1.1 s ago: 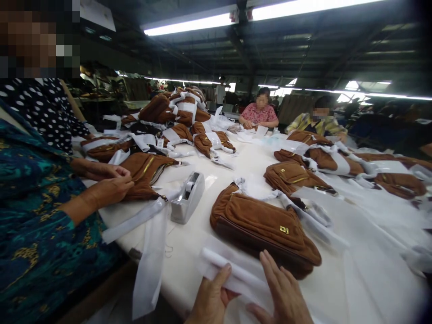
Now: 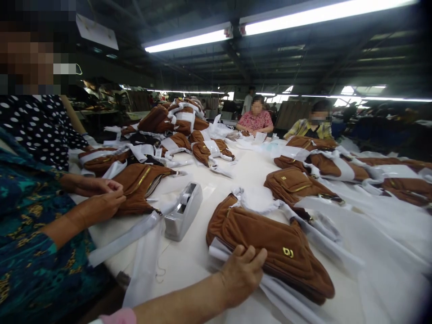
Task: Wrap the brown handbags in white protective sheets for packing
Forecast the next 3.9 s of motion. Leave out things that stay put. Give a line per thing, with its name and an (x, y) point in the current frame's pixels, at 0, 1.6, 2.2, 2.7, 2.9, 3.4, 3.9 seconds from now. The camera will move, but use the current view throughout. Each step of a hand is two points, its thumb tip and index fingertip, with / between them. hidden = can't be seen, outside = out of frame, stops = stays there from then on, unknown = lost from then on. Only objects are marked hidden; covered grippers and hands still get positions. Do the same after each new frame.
brown handbag with gold logo: (270, 245) hidden (245, 223) (261, 243) (263, 244) (266, 259) (265, 254)
folded white padding sheet: (270, 286) hidden hidden (221, 274) (271, 288) (266, 313) (266, 299)
long white wrapping strip: (257, 200) (257, 200) (254, 203) outside stops

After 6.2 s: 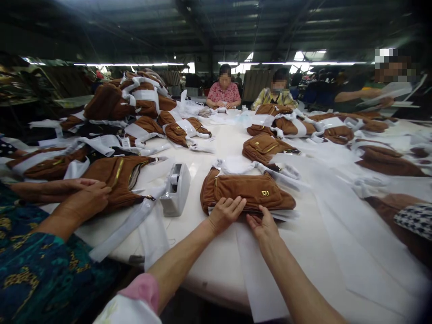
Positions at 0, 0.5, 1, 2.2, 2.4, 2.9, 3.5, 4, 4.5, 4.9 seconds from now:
brown handbag with gold logo: (247, 193) (246, 193) (248, 192) (252, 213) (241, 207) (245, 205) (246, 204) (248, 205) (249, 200) (241, 203)
folded white padding sheet: (257, 214) (256, 217) (250, 218) (263, 247) (276, 251) (269, 243) (272, 241) hidden hidden hidden
long white wrapping strip: (259, 274) (259, 274) (259, 274) (258, 226) (258, 218) (256, 223) (255, 225) (251, 227) (249, 223) (253, 218)
left hand: (239, 210)/(246, 200) (240, 210)/(246, 200) (242, 215)/(251, 208) (246, 246)/(253, 239) (245, 248)/(247, 236) (243, 233)/(242, 233) (238, 226)/(235, 234) (236, 227)/(234, 236) (253, 196)/(253, 195) (251, 202)/(250, 198)

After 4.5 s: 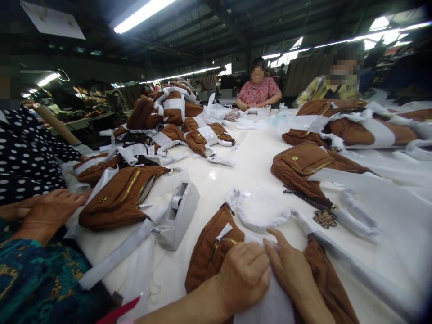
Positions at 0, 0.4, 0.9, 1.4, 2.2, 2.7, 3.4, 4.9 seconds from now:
brown handbag with gold logo: (263, 274) (253, 269) (248, 253) (226, 240) (274, 298) (266, 308) (275, 310) (271, 323)
long white wrapping strip: (267, 293) (261, 289) (262, 271) (259, 211) outside outside outside outside
left hand: (272, 266)/(274, 262) (268, 274)/(268, 263) (269, 275)/(265, 261) (264, 263)/(262, 256) (269, 274)/(264, 266) (260, 285)/(263, 276) (245, 264)/(252, 259) outside/(276, 310)
right hand: (269, 241)/(267, 234) (271, 235)/(265, 224) (263, 250)/(260, 262) (267, 186)/(268, 190) (287, 251)/(266, 237) unknown

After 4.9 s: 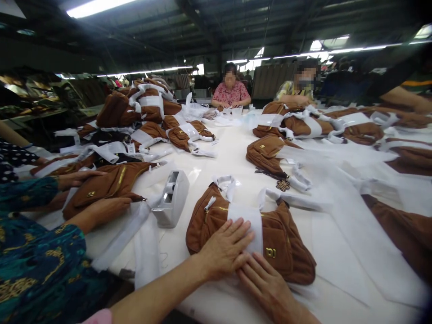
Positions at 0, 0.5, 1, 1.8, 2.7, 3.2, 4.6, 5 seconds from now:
brown handbag with gold logo: (251, 238) (252, 237) (249, 230) (244, 221) (251, 228) (253, 228) (250, 226) (249, 227)
folded white padding sheet: (300, 290) hidden hidden (268, 257) (287, 265) stops
long white wrapping strip: (246, 229) (247, 229) (246, 223) (250, 221) (251, 228) stops
left hand: (246, 253)/(254, 231) (251, 271)/(254, 233) (253, 264)/(256, 231) (258, 245)/(258, 222) (257, 247)/(261, 227) (258, 248)/(262, 228) (256, 273)/(260, 229) (259, 276)/(260, 229)
right hand: (252, 285)/(235, 274) (266, 210)/(268, 216) (260, 205)/(253, 203) (280, 240)/(274, 231) (256, 283)/(247, 272) (244, 267)/(244, 284) (272, 273)/(262, 270) (272, 285)/(264, 277)

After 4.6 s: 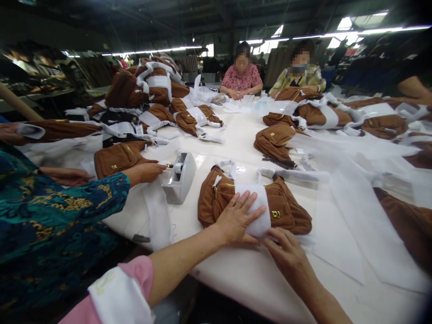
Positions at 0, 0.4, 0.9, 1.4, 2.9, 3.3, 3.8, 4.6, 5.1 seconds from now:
left hand: (257, 246)/(264, 208) (259, 248)/(264, 208) (262, 240)/(265, 208) (263, 237)/(265, 208) (256, 240)/(271, 217) (256, 240)/(274, 227) (257, 237)/(275, 232) (251, 238)/(273, 234) (251, 240)/(272, 232)
right hand: (271, 246)/(263, 243) (271, 256)/(264, 249) (272, 259)/(275, 251) (265, 248)/(268, 258) (280, 254)/(272, 245) (277, 254)/(270, 250) (285, 246)/(274, 239) (302, 216)/(310, 209) (293, 231)/(300, 223)

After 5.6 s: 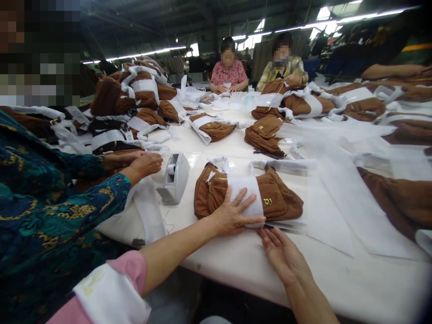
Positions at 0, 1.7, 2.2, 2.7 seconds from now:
brown handbag with gold logo: (247, 195) (234, 186) hidden hidden
long white wrapping strip: (246, 196) (236, 180) hidden hidden
left hand: (244, 229)/(263, 218) (245, 209)/(254, 200) unknown

